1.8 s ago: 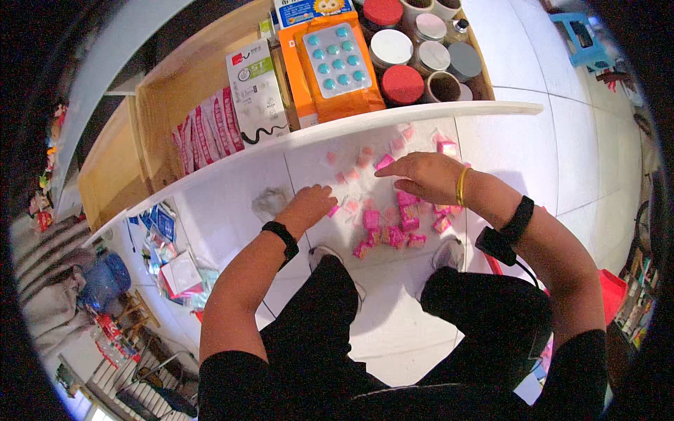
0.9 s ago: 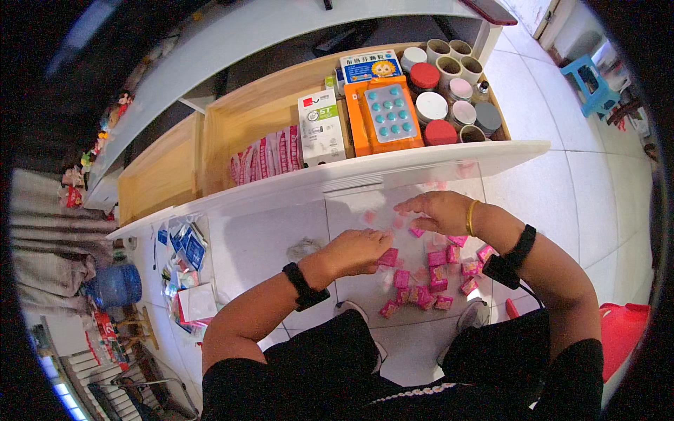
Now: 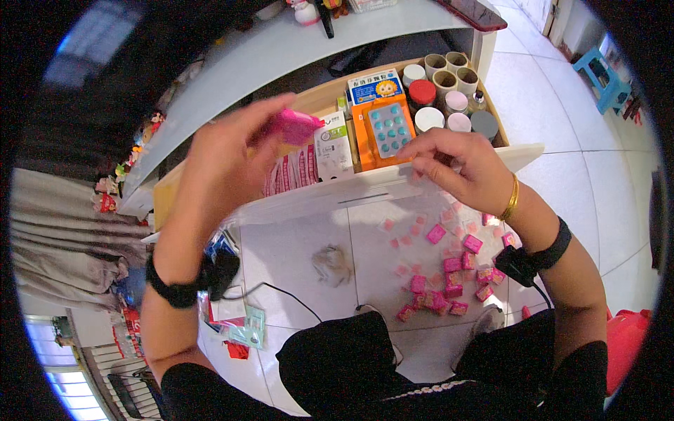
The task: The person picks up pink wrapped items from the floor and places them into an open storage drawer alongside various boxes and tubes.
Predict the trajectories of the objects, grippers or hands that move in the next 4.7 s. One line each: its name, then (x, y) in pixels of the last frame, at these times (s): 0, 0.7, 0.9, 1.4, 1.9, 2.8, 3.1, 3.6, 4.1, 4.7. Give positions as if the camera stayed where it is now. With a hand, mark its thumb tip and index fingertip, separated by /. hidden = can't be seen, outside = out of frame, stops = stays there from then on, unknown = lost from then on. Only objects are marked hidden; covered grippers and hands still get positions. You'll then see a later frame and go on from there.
pink wrapped packet: (298, 126) (327, 105) (334, 109) (321, 120) (330, 112) stops
pink wrapped packet: (436, 234) (436, 234) (436, 234) (436, 234) (436, 234) (436, 234) hidden hidden hidden (294, 132)
left hand: (279, 145)/(291, 104) (314, 110)/(319, 107) (328, 114)/(327, 112) (311, 130)/(308, 133) (312, 133)/(316, 130) (423, 273)/(428, 265) (441, 249)/(440, 246) (443, 244)/(441, 244) (448, 274)/(453, 267) (276, 153)/(286, 137)
right hand: (410, 179)/(399, 168) (422, 162)/(419, 154) (422, 164)/(419, 152) (422, 166)/(419, 152) (424, 168)/(420, 156) (444, 168)/(442, 161) (446, 170)/(447, 162) (448, 168)/(453, 164) (444, 170)/(449, 165) (433, 171)/(439, 166)

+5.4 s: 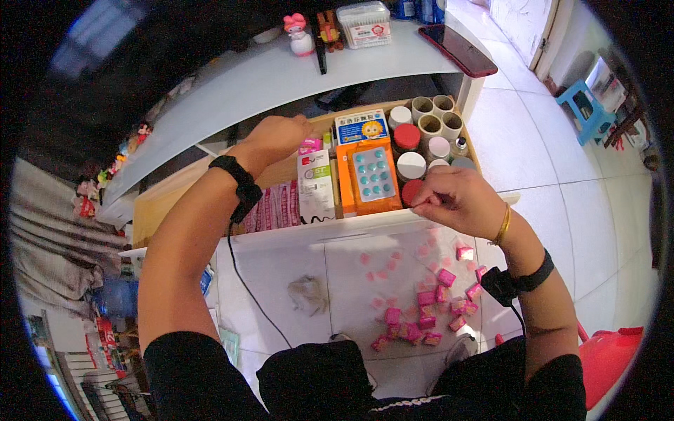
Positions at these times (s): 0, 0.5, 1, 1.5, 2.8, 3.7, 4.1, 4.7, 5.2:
pink wrapped packet: (445, 278) (445, 278) (445, 278) (445, 278) (445, 278) (445, 284) (444, 288) (300, 160) (291, 137)
left hand: (298, 144)/(294, 139) (298, 150)/(300, 147) (289, 153)/(291, 152) (291, 161)/(299, 160) (429, 297)/(432, 294) (446, 299)/(445, 295) (433, 311)/(439, 302) (304, 186)/(297, 143) (294, 157)/(285, 136)
right hand: (417, 220)/(422, 214) (418, 223)/(422, 216) (416, 222)/(421, 215) (419, 223)/(423, 215) (449, 191)/(451, 190) (438, 210)/(446, 204) stops

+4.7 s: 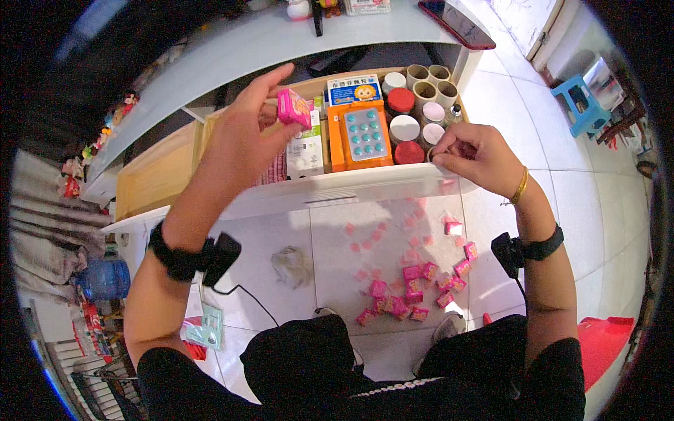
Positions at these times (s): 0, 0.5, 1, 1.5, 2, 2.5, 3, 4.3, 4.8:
pink wrapped packet: (294, 108) (282, 97) (301, 103) (300, 106) (309, 104) stops
pink wrapped packet: (413, 273) (413, 273) (413, 273) (413, 273) (413, 273) (413, 273) (413, 273) (439, 265) (337, 149)
left hand: (297, 133)/(292, 89) (284, 116)/(277, 95) (292, 121)/(285, 102) (284, 118)/(278, 111) (283, 127)/(298, 123) (310, 119)/(313, 110) (409, 276)/(416, 270) (425, 285)/(427, 278) (323, 176)/(332, 146)

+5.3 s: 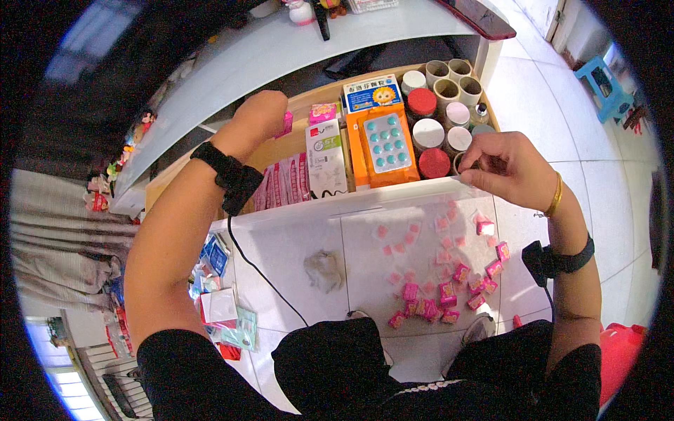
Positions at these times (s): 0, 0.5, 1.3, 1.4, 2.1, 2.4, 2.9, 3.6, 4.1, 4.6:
pink wrapped packet: (284, 124) (292, 130) (302, 138) (303, 139) (303, 132) stops
pink wrapped packet: (421, 307) (421, 307) (421, 307) (421, 307) (421, 307) (421, 307) (421, 307) (426, 305) (429, 303) (450, 310)
left hand: (273, 129)/(271, 127) (288, 135)/(284, 133) (303, 135)/(296, 135) (303, 133)/(297, 133) (294, 127)/(286, 121) (303, 102)/(292, 92) (431, 301)/(426, 292) (429, 313)/(431, 309) (426, 309)/(427, 305) (449, 330)/(452, 291)
right hand: (461, 186)/(469, 183) (468, 189)/(470, 174) (463, 181)/(470, 169) (463, 180)/(471, 169) (460, 181)/(468, 168) (473, 178)/(473, 169) (534, 277)/(537, 272) (497, 323)/(497, 321) (481, 322)/(479, 319) (464, 324)/(463, 319)

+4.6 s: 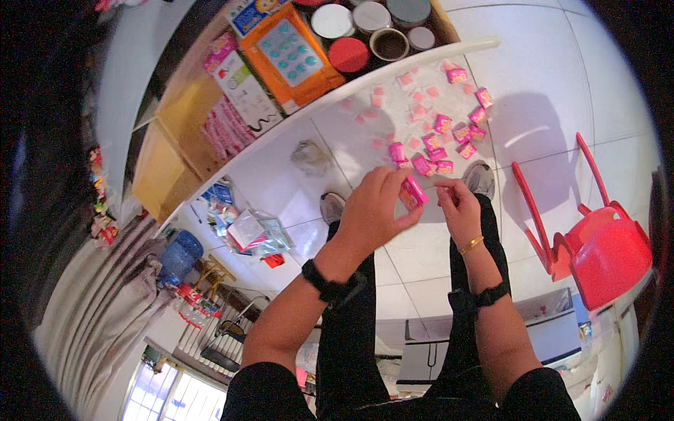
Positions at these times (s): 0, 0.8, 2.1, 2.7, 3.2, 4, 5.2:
pink wrapped packet: (413, 192) (195, 79) (204, 66) stops
pink wrapped packet: (397, 153) (397, 153) (397, 153) (397, 153) (398, 149) (409, 158) (178, 79)
left hand: (410, 219)/(403, 180) (192, 77)/(187, 94) (184, 95)/(185, 84) (389, 166)/(387, 161) (399, 153)/(388, 150) (411, 177)/(404, 148) (184, 88)/(174, 77)
right hand: (436, 199)/(434, 193) (413, 184)/(413, 178) (405, 184)/(405, 179) (436, 186)/(434, 181) (452, 180)/(450, 174) (443, 183)/(442, 174) (387, 171)/(387, 165)

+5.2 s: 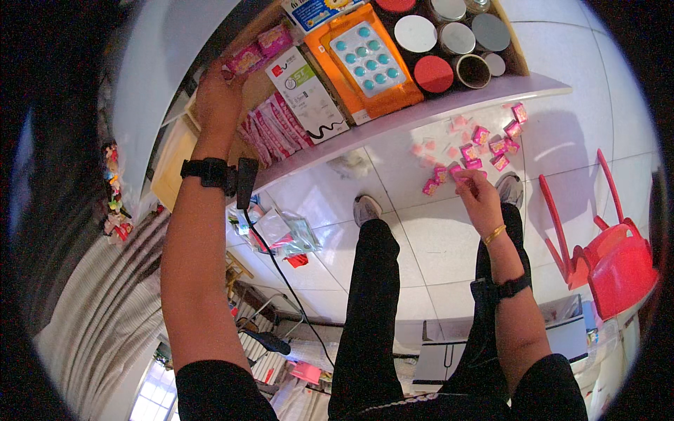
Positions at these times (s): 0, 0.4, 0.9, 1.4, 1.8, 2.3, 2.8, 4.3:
left hand: (240, 82)/(226, 68) (249, 75)/(231, 64) (292, 109)/(268, 96) (454, 201)/(453, 186) (450, 207)/(447, 204) (453, 188)/(451, 183) (452, 187)/(451, 177) (258, 59)/(258, 72)
right hand: (457, 193)/(456, 186) (458, 188)/(457, 182) (471, 193)/(473, 189) (498, 198)/(500, 193) (515, 200)/(515, 193) (523, 205)/(522, 197) (515, 211)/(516, 201) (470, 187)/(471, 177)

